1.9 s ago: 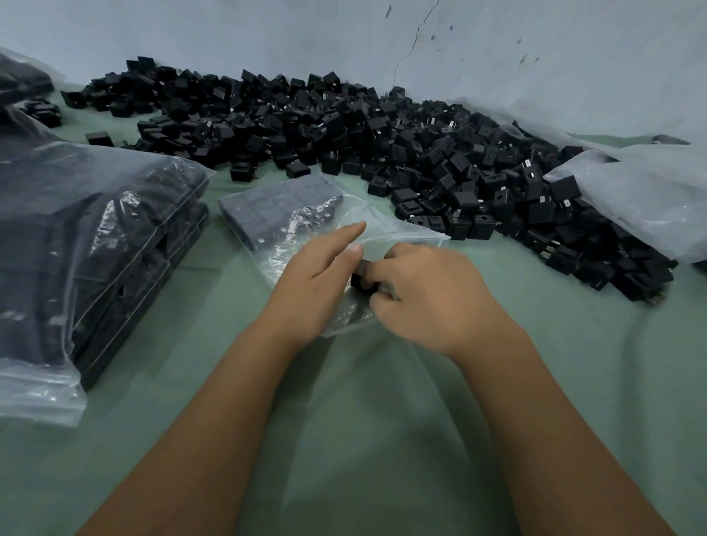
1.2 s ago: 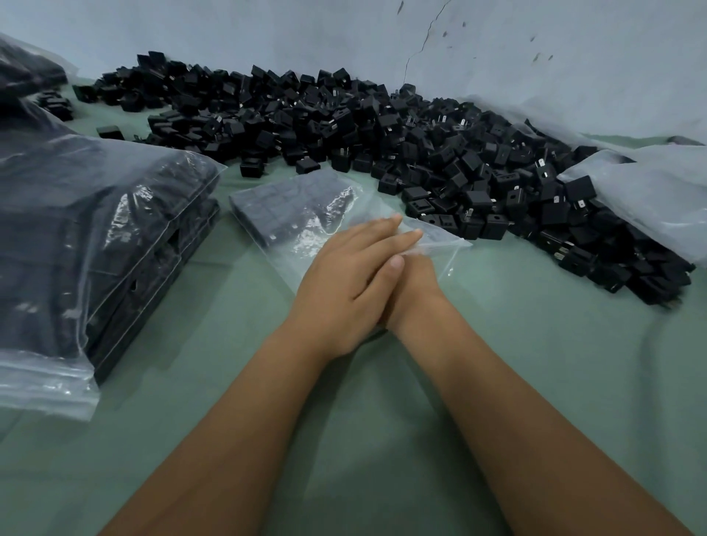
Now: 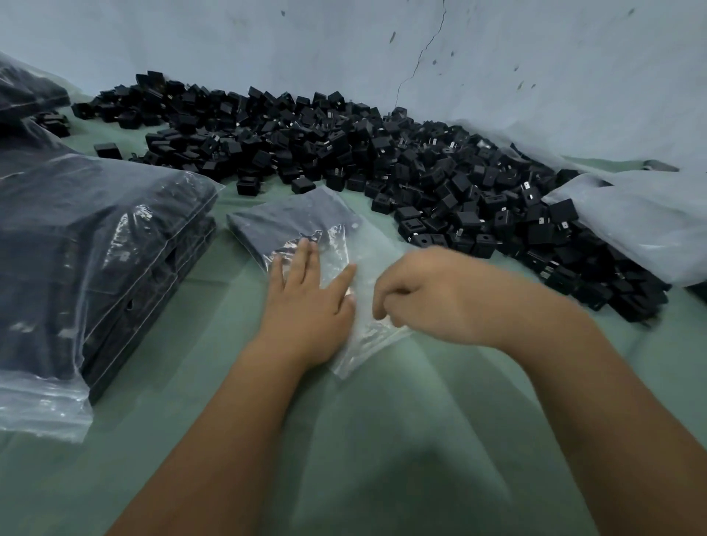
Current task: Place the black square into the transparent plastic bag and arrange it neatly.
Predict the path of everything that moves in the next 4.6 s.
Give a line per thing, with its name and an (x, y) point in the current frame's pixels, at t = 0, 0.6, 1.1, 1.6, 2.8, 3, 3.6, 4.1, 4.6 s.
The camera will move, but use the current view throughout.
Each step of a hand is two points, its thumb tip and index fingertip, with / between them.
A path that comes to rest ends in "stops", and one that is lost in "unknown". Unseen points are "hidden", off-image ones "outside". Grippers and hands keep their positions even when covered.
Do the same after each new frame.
clear zip bag being filled with adapters: (326, 260) (336, 292) (326, 250) (332, 251) (331, 242) (332, 242) (334, 254) stops
black square plug adapter: (430, 241) (430, 241) (434, 245) (438, 249) (331, 281) (319, 288) (332, 289) (299, 276) (281, 255)
left hand: (350, 287)/(350, 252) (318, 280)/(315, 279) (311, 259)/(316, 241) (361, 298)/(354, 272) (327, 256)/(334, 248) (328, 256)/(337, 250) (267, 219)/(305, 220) (250, 262)/(264, 239) (255, 260)/(271, 230)
right hand: (386, 296)/(382, 316) (362, 275)/(359, 266) (394, 243)/(388, 209) (429, 249)/(444, 227) (334, 293)/(335, 272) (318, 284)/(323, 276) (333, 291)/(356, 322) (308, 305)/(302, 306) (285, 271)/(268, 254)

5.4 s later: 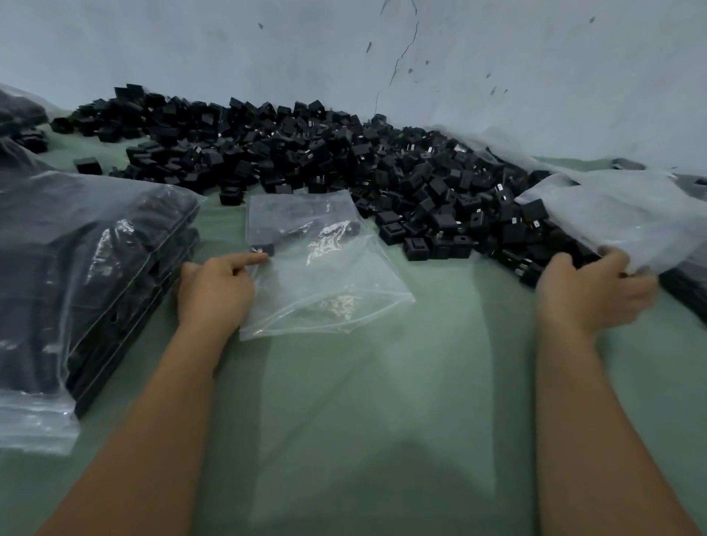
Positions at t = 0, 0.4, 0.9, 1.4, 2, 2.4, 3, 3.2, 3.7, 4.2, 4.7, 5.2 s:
clear zip bag being filled with adapters: (315, 261) (315, 261) (319, 261) (319, 261) (319, 261) (313, 247) (310, 260) (310, 260) (312, 256) (311, 256) (308, 261) (316, 261)
black square plug adapter: hidden hidden (498, 269) (424, 277) (423, 271) (310, 288) (315, 298) (308, 295) (300, 270) (286, 261) (284, 246) (284, 246)
black square plug adapter: hidden hidden hidden (487, 270) (482, 271) (482, 271) (482, 271) (482, 271) (482, 271) (482, 271) (482, 271) (442, 271)
left hand: (230, 270)/(266, 250) (230, 270)/(265, 249) (252, 267)/(264, 248) (306, 289)/(321, 276) (337, 314)/(326, 271) (304, 281)/(308, 278) (228, 229)/(259, 240) (228, 239)/(249, 238) (247, 255)/(247, 238) (259, 258)/(270, 229) (266, 284)/(288, 266) (333, 306)/(333, 277)
right hand: (569, 263)/(605, 253) (485, 261)/(506, 243) (477, 268)/(512, 250) (418, 277)/(418, 248) (421, 271)/(425, 259) (311, 289)/(317, 268) (329, 304)/(337, 311) (318, 314)/(310, 308) (303, 296)/(310, 318) (278, 272)/(276, 269) (348, 274)/(345, 283) (438, 276)/(444, 255)

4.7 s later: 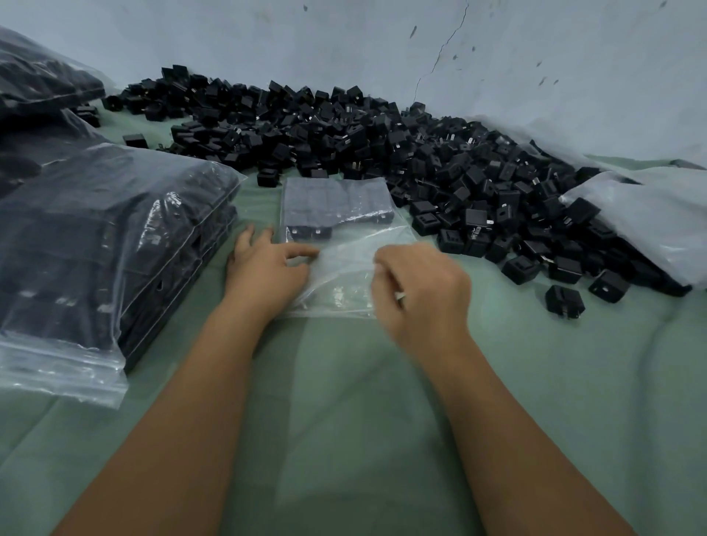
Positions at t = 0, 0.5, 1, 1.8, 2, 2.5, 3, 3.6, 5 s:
black square plug adapter: (520, 269) (478, 265) (365, 261) (350, 287) (341, 289) (360, 276) (354, 252) (334, 244) (344, 226)
black square plug adapter: (564, 301) (564, 301) (564, 301) (564, 301) (564, 301) (564, 301) (564, 301) (564, 301) (449, 265)
left hand: (300, 266)/(322, 250) (366, 291)/(368, 262) (351, 281)/(350, 282) (340, 247)/(345, 249) (339, 245)/(343, 250) (338, 232)/(349, 248) (271, 209)/(298, 221) (277, 209)/(304, 221) (352, 270)/(360, 271)
right hand: (386, 259)/(382, 269) (474, 270)/(481, 249) (359, 261)/(357, 244) (358, 281)/(356, 277) (343, 298)/(339, 300) (361, 278)/(354, 288) (358, 286)/(366, 302) (326, 251)/(324, 264) (442, 268)/(449, 240)

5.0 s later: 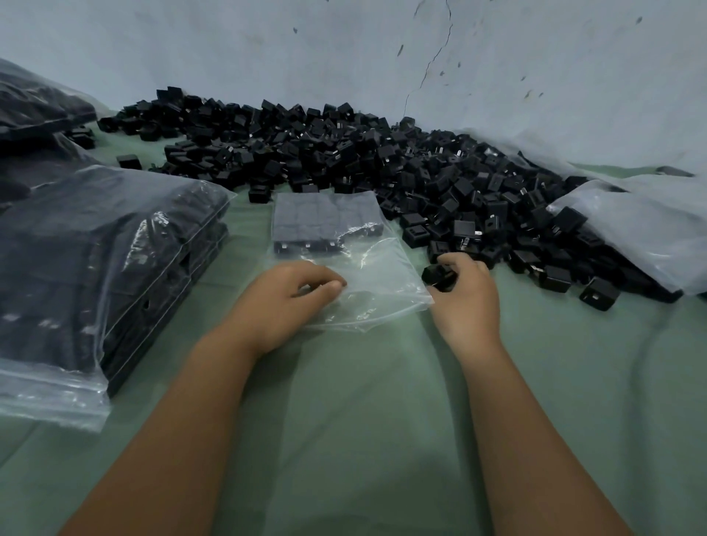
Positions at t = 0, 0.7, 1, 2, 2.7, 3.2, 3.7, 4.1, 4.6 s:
black square plug adapter: (439, 276) (334, 285) (340, 293) (351, 272) (356, 247) (354, 241) stops
left hand: (339, 285)/(349, 285) (320, 275)/(330, 291) (331, 263)/(339, 263) (258, 249)/(282, 251) (266, 249)/(279, 260) (268, 254)/(283, 258) (323, 282)/(337, 272) (323, 291)/(336, 284) (321, 289)/(335, 282)
right hand: (431, 280)/(437, 252) (322, 310)/(324, 271) (336, 300)/(342, 280) (335, 302)/(346, 321) (350, 280)/(349, 274) (335, 273)/(330, 259) (346, 286)/(340, 294) (508, 269)/(539, 235) (519, 287)/(546, 259)

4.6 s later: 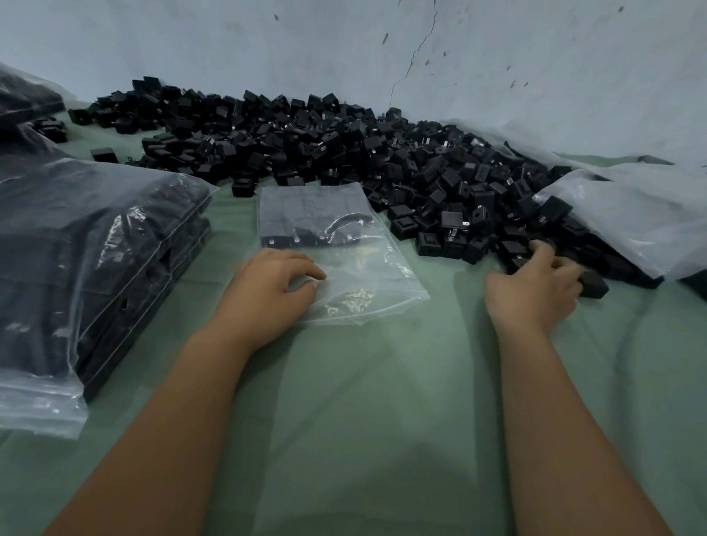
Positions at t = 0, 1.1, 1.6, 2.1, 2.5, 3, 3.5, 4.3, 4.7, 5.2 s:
clear zip bag being filled with adapters: (328, 253) (328, 253) (319, 239) (321, 240) (325, 250) stops
black square plug adapter: hidden (466, 260) (319, 276) (343, 279) (352, 276) (352, 259) (363, 261) (368, 231) (367, 236) hidden
left hand: (308, 284)/(322, 276) (334, 290)/(345, 277) (303, 252)/(310, 258) (323, 244)/(329, 241) (303, 231)/(326, 251) (273, 227)/(304, 243) (270, 239)/(290, 245) (262, 259)/(265, 242) stops
right hand: (507, 277)/(533, 248) (458, 263)/(468, 248) (321, 288)/(324, 265) (343, 282)/(341, 256) (335, 294)/(342, 282) (338, 291)/(329, 262) (333, 295)/(345, 312) (339, 288)/(338, 296) (342, 286)/(343, 300) (346, 267)/(368, 232)

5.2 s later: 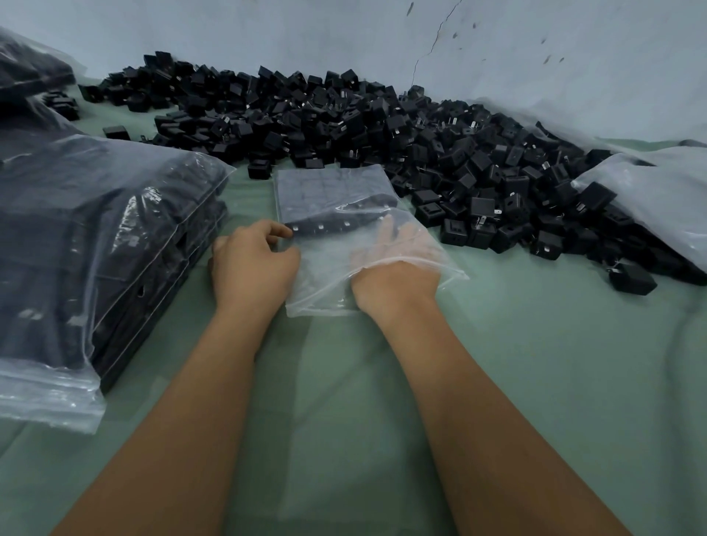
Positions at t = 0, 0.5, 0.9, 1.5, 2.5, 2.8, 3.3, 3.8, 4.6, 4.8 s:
clear zip bag being filled with adapters: (350, 238) (348, 236) (351, 237) (354, 237) (355, 238) (356, 238) (355, 238) (351, 247) (340, 248) (341, 248)
left hand: (283, 249)/(288, 228) (284, 250)/(291, 229) (284, 250)/(292, 229) (291, 243)/(300, 229) (290, 245)/(303, 230) (289, 245)/(302, 231) (297, 238)/(309, 219) (329, 252)/(326, 278) (302, 235)/(311, 228) (302, 236)/(311, 227)
right hand: (369, 256)/(393, 218) (351, 261)/(351, 272) (353, 253)/(359, 255) (358, 247)/(365, 244) (362, 242)/(369, 222) (376, 246)/(381, 231) (367, 256)/(376, 241) (426, 191)/(420, 212) (386, 244)/(376, 228) (403, 233)/(386, 220)

